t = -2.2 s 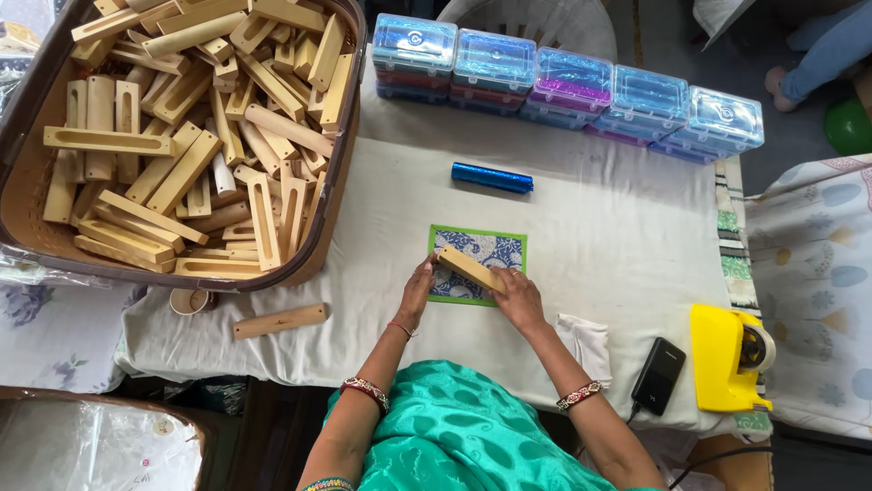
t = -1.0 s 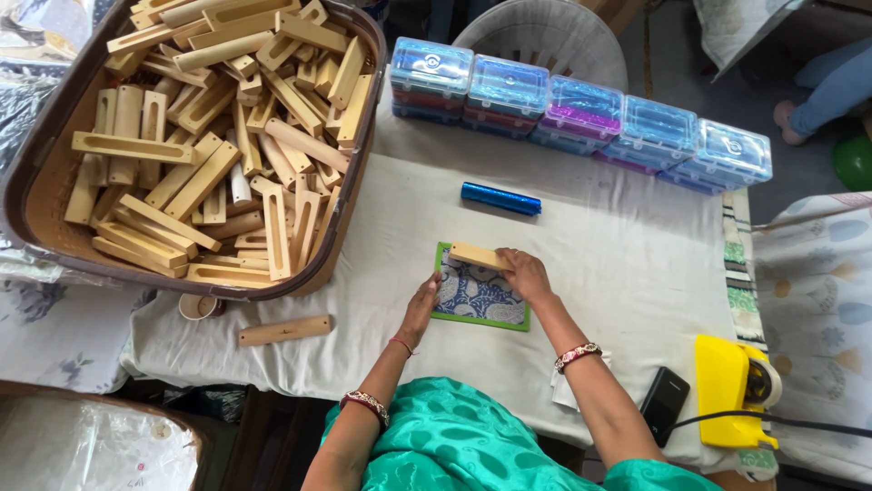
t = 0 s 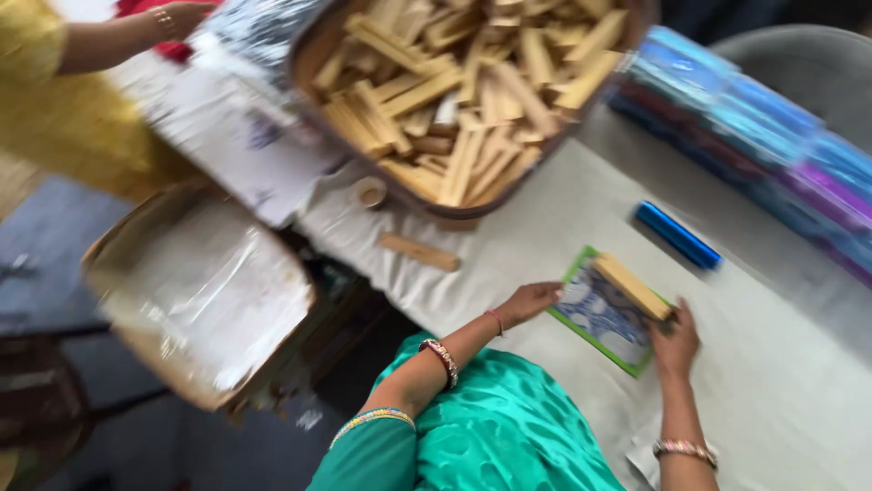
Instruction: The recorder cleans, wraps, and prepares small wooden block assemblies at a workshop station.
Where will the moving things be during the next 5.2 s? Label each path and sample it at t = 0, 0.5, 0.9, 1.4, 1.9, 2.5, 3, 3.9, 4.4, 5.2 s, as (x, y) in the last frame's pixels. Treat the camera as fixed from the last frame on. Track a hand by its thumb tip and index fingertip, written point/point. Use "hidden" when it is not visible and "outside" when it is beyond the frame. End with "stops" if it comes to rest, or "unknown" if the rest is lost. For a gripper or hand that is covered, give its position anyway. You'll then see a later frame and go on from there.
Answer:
blue and silver foil sheet: hidden hidden hidden hidden (321, 246) (287, 218) (533, 287) (595, 324) (577, 314) (599, 379)
left hand: (556, 290)/(558, 280) (361, 295)/(367, 295) (361, 278)/(345, 266) (361, 276)/(350, 271) (345, 252)/(344, 246) (336, 231)/(346, 232) (615, 327)/(614, 330) (583, 312)/(582, 254) (557, 267)/(550, 275) (550, 272)/(546, 278)
right hand: (647, 318)/(679, 296) (638, 312)/(676, 301) (636, 306)/(668, 295) (634, 305)/(656, 293) (636, 313)/(658, 303) (630, 320)/(656, 312) (551, 325)/(587, 289) (632, 326)/(630, 311) (635, 346)/(644, 336) (646, 387)/(647, 375)

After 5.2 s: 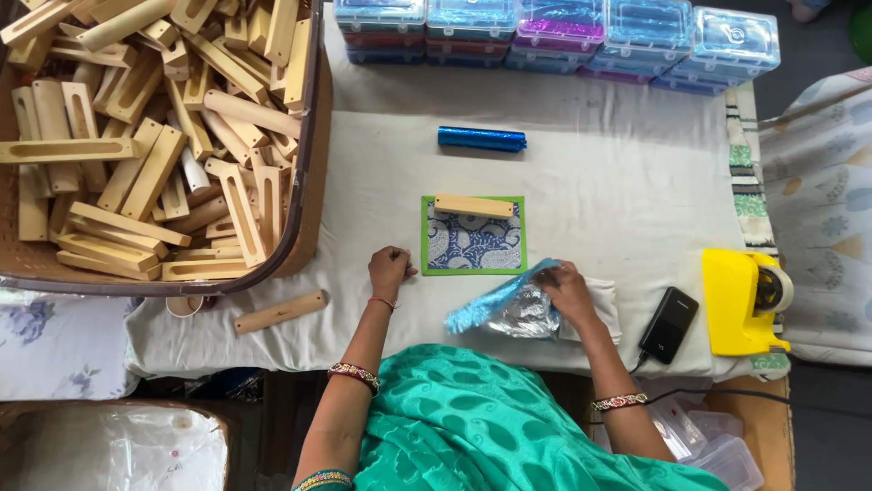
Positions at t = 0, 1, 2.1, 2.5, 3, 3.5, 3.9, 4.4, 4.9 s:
blue and silver foil sheet: (507, 304) (472, 286) (458, 303) (461, 305) (451, 306) (464, 272) (455, 264) (452, 263) (464, 261)
left hand: (409, 250)/(411, 257) (432, 261)/(438, 254) (418, 277)/(422, 267) (418, 282)/(420, 271) (416, 277)/(418, 266) (425, 245)/(422, 237) (422, 246)/(419, 233) (410, 245)/(415, 229) (443, 260)/(442, 230)
right hand: (542, 284)/(537, 274) (505, 307)/(512, 256) (496, 322)/(501, 306) (495, 268)/(499, 256) (493, 284)/(496, 277) (504, 237)/(507, 226) (489, 243)/(481, 231) (459, 256)/(457, 229) (515, 239)/(508, 224)

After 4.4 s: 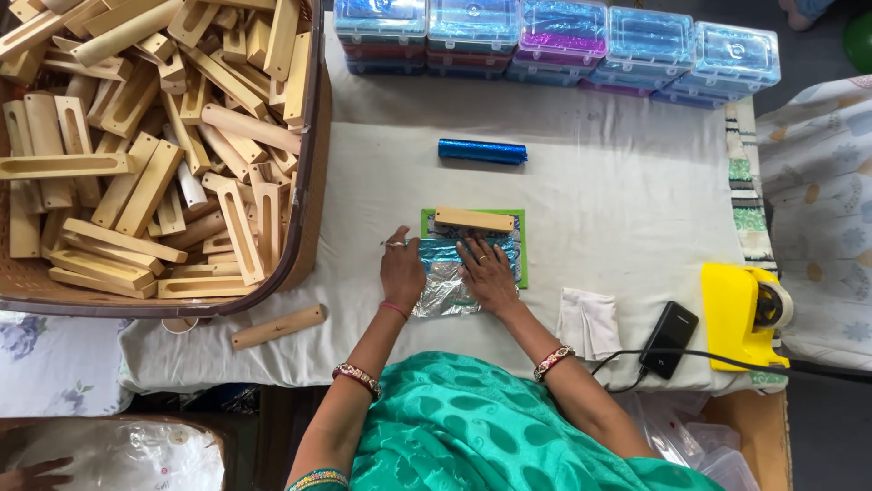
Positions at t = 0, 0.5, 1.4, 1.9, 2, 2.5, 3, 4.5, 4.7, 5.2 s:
light wooden block: (474, 220) (474, 220) (474, 220) (474, 220) (474, 220) (474, 220) (474, 220) (474, 220) (470, 215) (533, 205)
left hand: (412, 257)/(417, 242) (444, 272)/(443, 242) (471, 280)/(479, 252) (464, 280)/(470, 250) (463, 280)/(470, 249) (465, 286)/(460, 242) (465, 284)/(459, 240) (436, 260)/(432, 259) (420, 263)/(417, 265) (434, 249)/(431, 251)
right hand: (460, 268)/(459, 242) (516, 252)/(509, 237) (482, 289)/(480, 259) (476, 274)/(480, 248) (474, 268)/(479, 243) (505, 277)/(513, 247) (501, 283)/(507, 268) (459, 242)/(460, 231) (476, 225)/(475, 200) (539, 221)/(541, 196)

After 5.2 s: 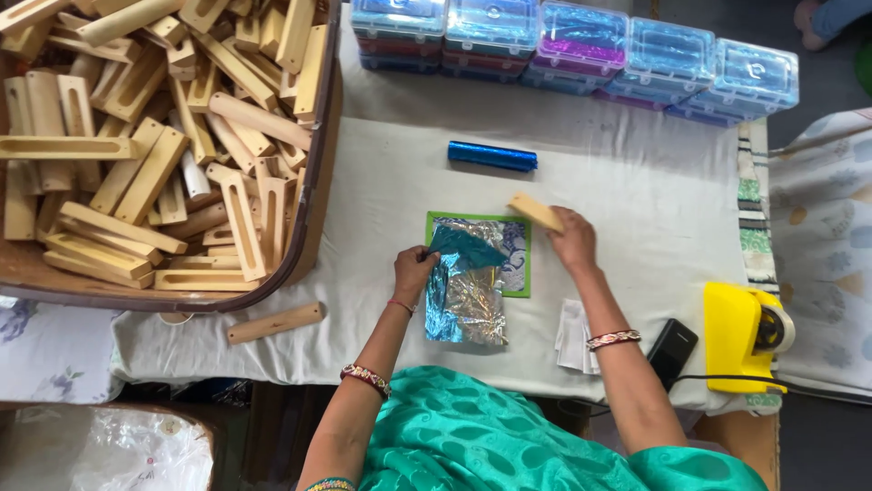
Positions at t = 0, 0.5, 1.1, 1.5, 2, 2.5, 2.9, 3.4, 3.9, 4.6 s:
light wooden block: (541, 215) (570, 228) stops
blue and silver foil sheet: (466, 285) (471, 269) (463, 271) (458, 270) (461, 271) (461, 269) stops
left hand: (438, 254)/(435, 255) (441, 246)/(435, 248) (449, 263)/(439, 231) (445, 267)/(430, 234) (451, 261)/(439, 230) (438, 264)/(437, 234) (456, 300)/(439, 253) (454, 295)/(432, 266) (454, 295)/(431, 270) (440, 291)/(439, 251)
right hand: (546, 232)/(548, 207) (462, 260)/(462, 236) (446, 267)/(444, 233) (444, 274)/(446, 235) (444, 274)/(446, 233) (440, 277)/(446, 235) (446, 280)/(450, 238) (453, 335)/(459, 278) (434, 339)/(437, 327) (419, 309)/(417, 292)

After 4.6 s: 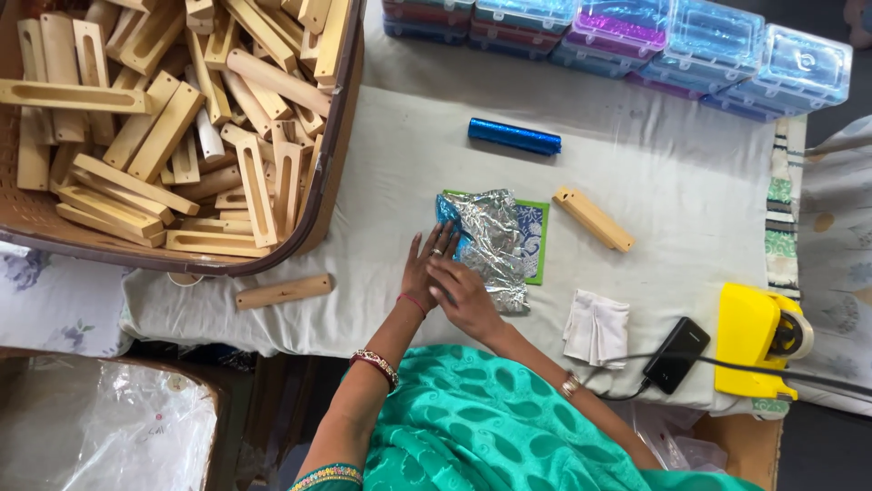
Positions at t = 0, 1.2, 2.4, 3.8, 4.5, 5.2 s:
light wooden block: (593, 220) (593, 220) (587, 216) (474, 215) (473, 213) (456, 221)
blue and silver foil sheet: (484, 251) (477, 251) (483, 251) (473, 266) (467, 260) (466, 264)
left hand: (453, 272)/(455, 232) (468, 247)/(461, 211) (470, 249)/(467, 214) (460, 256)/(450, 222) (445, 258)/(441, 230) (435, 265)/(426, 242)
right hand: (432, 289)/(431, 272) (474, 241)/(486, 210) (582, 227)/(593, 204) (479, 227)/(476, 203) (482, 225)/(478, 201) (465, 232)/(456, 210)

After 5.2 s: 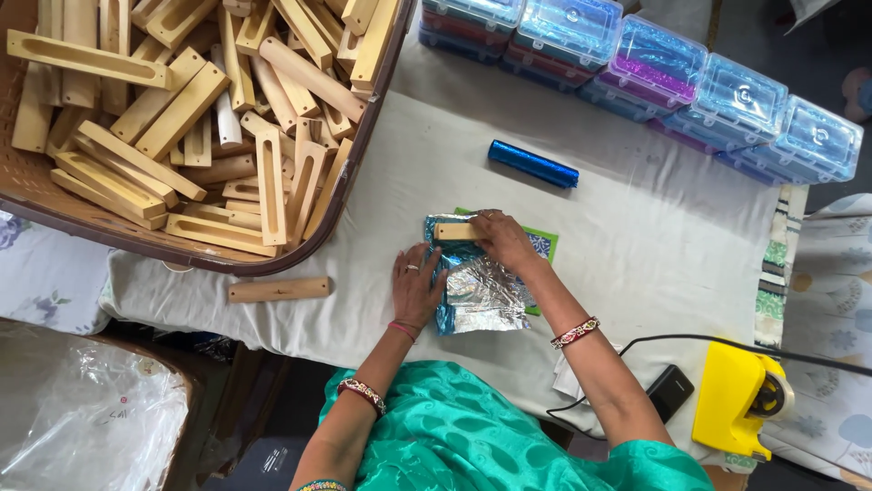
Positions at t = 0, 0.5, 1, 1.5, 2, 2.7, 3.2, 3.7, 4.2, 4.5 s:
right hand: (478, 244)/(471, 220) (475, 243)/(466, 224) (473, 243)/(464, 221) (487, 238)/(487, 196) (501, 246)/(494, 217) (523, 229)/(515, 196) (485, 249)/(479, 215) (482, 241)/(474, 219) stops

